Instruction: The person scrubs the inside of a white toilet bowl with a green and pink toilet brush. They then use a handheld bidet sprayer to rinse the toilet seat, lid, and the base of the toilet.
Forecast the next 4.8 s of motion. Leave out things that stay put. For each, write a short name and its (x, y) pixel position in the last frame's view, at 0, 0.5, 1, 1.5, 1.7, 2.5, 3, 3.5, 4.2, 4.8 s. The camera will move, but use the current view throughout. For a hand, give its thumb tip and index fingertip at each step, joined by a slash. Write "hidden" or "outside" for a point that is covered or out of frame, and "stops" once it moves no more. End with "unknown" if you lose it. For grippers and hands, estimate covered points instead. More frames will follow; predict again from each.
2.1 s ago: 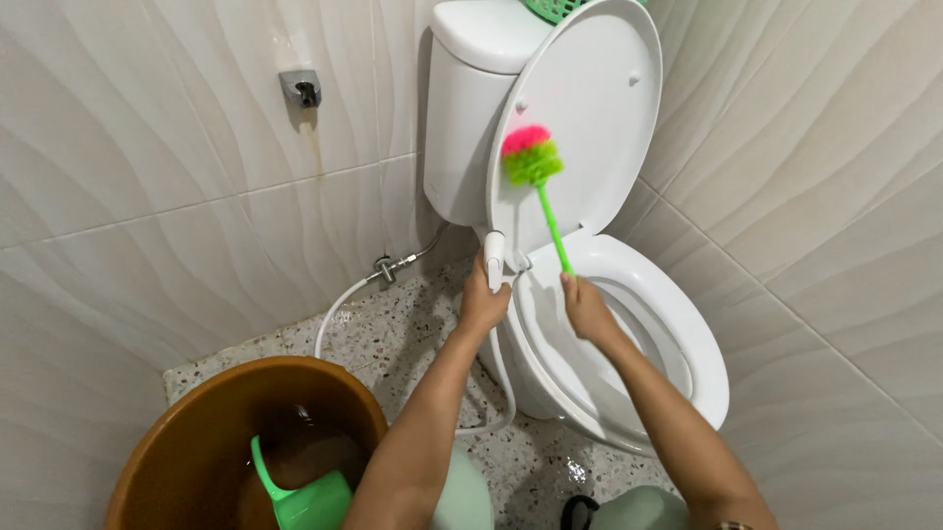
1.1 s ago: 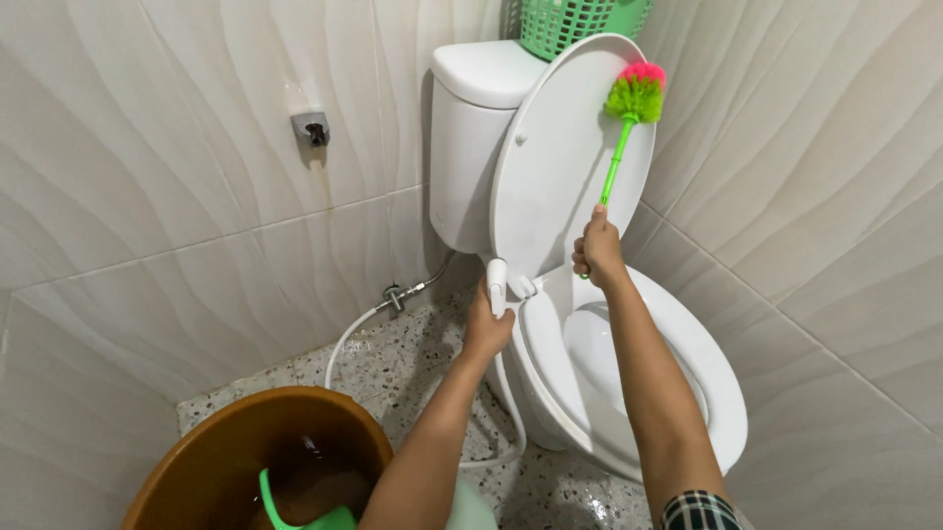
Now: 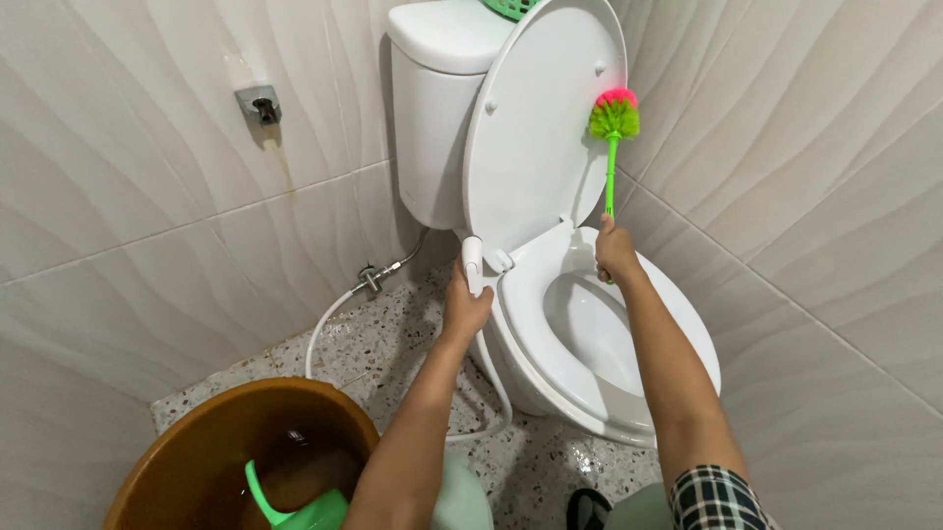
green and pink toilet brush: (613, 147) (596, 220) (569, 204) (568, 201) (511, 264) (524, 248) (509, 246) (516, 250) (507, 174) (493, 208)
white handheld bidet sprayer: (473, 266) (467, 270) (424, 268) (449, 269) (453, 271) (455, 271) (451, 274) (455, 273) stops
left hand: (486, 286)/(466, 247) (484, 289)/(464, 249) (453, 279)/(428, 248) (472, 284)/(458, 253) stops
right hand: (605, 212)/(600, 247) (606, 278)/(605, 288) (556, 257)/(548, 270) (552, 249)/(545, 261) (514, 308)/(508, 326) (510, 298)/(500, 317) (517, 316)/(516, 337) (544, 325)/(553, 337) (526, 275)/(537, 287) (510, 303)/(521, 313)

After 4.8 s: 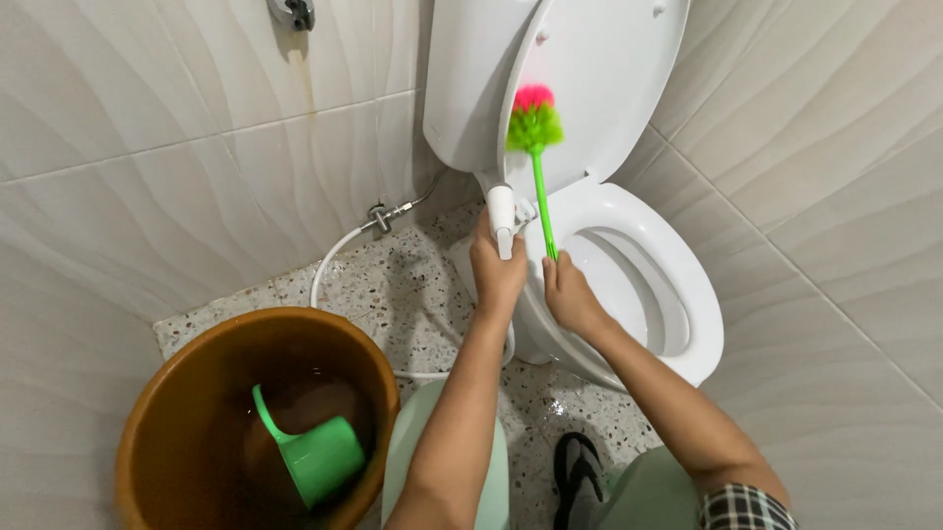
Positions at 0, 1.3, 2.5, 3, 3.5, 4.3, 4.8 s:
green and pink toilet brush: (536, 159) (582, 68) (624, 66) (612, 95) (616, 122) (646, 146) (642, 149)
right hand: (544, 259)/(551, 270) (571, 174)/(574, 185) (588, 154)/(583, 178) (580, 178)/(573, 203) (595, 202)/(593, 228) (642, 214)/(644, 231) (639, 216)/(645, 229)

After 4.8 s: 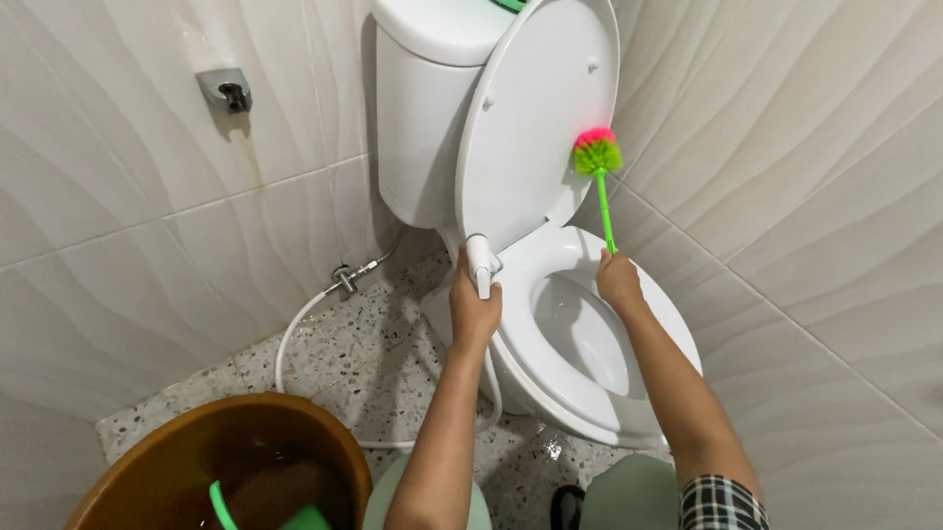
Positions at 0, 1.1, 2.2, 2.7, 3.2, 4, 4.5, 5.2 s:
green and pink toilet brush: (601, 180) (574, 239) (513, 263) (508, 258) (510, 237) (572, 83) (532, 130) (603, 78)
white handheld bidet sprayer: (479, 266) (475, 269) (458, 269) (458, 267) (461, 268) stops
right hand: (606, 244)/(614, 255) (581, 291)/(586, 316) (542, 340)/(553, 351) (540, 331)/(551, 342) (539, 317)/(551, 326) (559, 183)/(562, 206) (530, 237)/(535, 246) (574, 171)/(571, 197)

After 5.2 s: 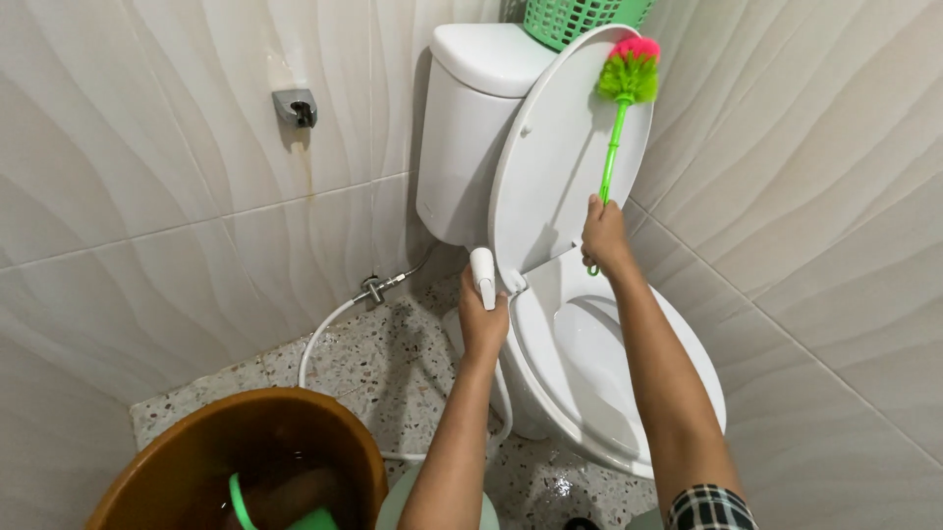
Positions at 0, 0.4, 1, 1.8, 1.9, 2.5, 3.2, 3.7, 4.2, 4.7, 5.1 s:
green and pink toilet brush: (622, 112) (601, 155) (604, 193) (594, 162) (584, 159) (528, 254) (594, 201) (606, 191) (640, 150) (589, 244) (580, 270)
right hand: (591, 196)/(587, 221) (589, 231)/(587, 254) (586, 255)/(583, 276) (582, 243)/(580, 264) (570, 246)/(572, 270) (553, 338)/(565, 352) (592, 277)/(596, 297) (598, 259)/(599, 286) (627, 227)/(632, 243) (586, 300)/(593, 330) (592, 322)/(599, 348)

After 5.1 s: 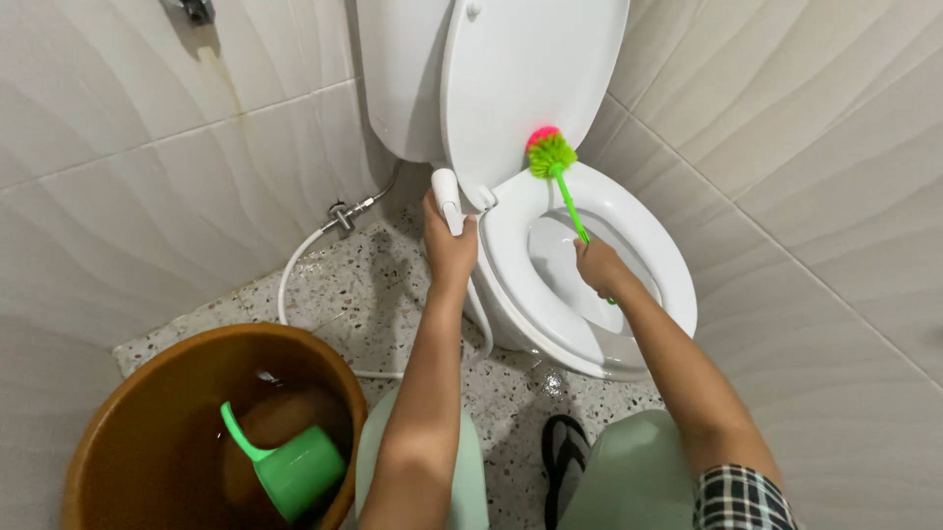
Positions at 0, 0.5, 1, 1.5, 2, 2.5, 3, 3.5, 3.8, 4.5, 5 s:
green and pink toilet brush: (561, 183) (543, 118) (496, 115) (542, 93) (586, 183) (584, 193) (636, 219) (709, 246) (727, 253) (573, 280) (527, 320)
white handheld bidet sprayer: (448, 202) (451, 200) (455, 203) (478, 201) (501, 206) (499, 197) (567, 142) (623, 340) (569, 367) (521, 330) (459, 203)
left hand: (471, 218)/(437, 186) (480, 208)/(456, 204) (481, 207)/(462, 196) (512, 224)/(476, 197) (514, 234)/(503, 217) (510, 230)/(497, 208) (581, 186)/(546, 158) (628, 378)/(602, 334) (586, 397)/(565, 371) (530, 339)/(524, 341) (473, 210)/(468, 221)
right hand: (575, 237)/(583, 264) (534, 202)/(534, 224) (521, 217)/(535, 230) (543, 188)/(551, 210) (608, 267)/(613, 295) (611, 271)/(614, 298) (657, 293)/(657, 322) (702, 325)/(695, 349) (700, 338)/(689, 360) (607, 364)/(611, 379) (569, 393)/(573, 402)

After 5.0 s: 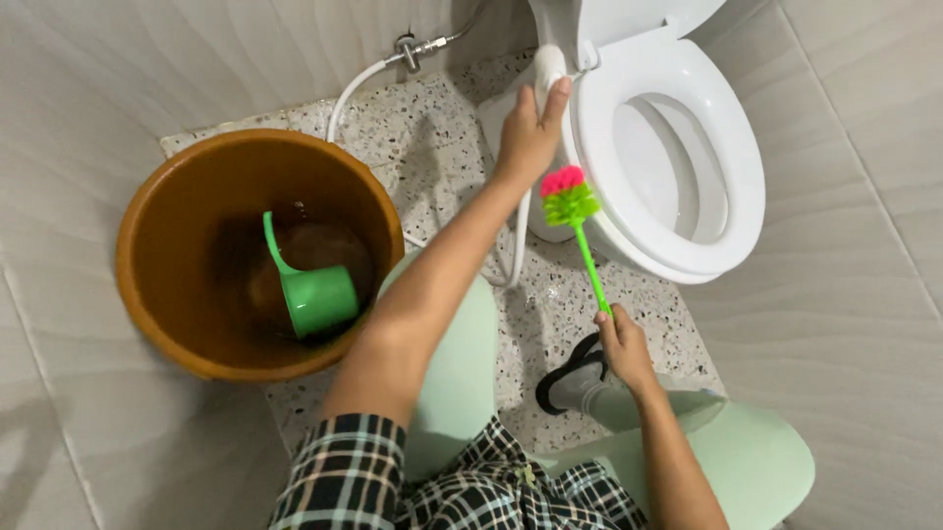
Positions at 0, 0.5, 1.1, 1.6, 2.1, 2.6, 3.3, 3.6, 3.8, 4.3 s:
green and pink toilet brush: (578, 231) (539, 232) (518, 176) (525, 192) (531, 221) (533, 238) (506, 195) (511, 213) (519, 242) (515, 235)
white handheld bidet sprayer: (550, 77) (409, 132) (408, 142) stops
left hand: (565, 86)/(550, 103) (433, 140)/(420, 134) (431, 153)/(418, 145) (430, 154)/(417, 149) (428, 155)/(415, 152) (429, 157)/(416, 156) (428, 155)/(412, 154) stops
right hand: (602, 313)/(602, 323) (546, 285)/(553, 295) (504, 238)/(504, 251) (512, 251)/(508, 265) (520, 278)/(516, 290) (528, 288)/(529, 300) (509, 245)/(513, 258) (513, 261)/(516, 274) (519, 289)/(522, 307) (517, 283)/(512, 294)

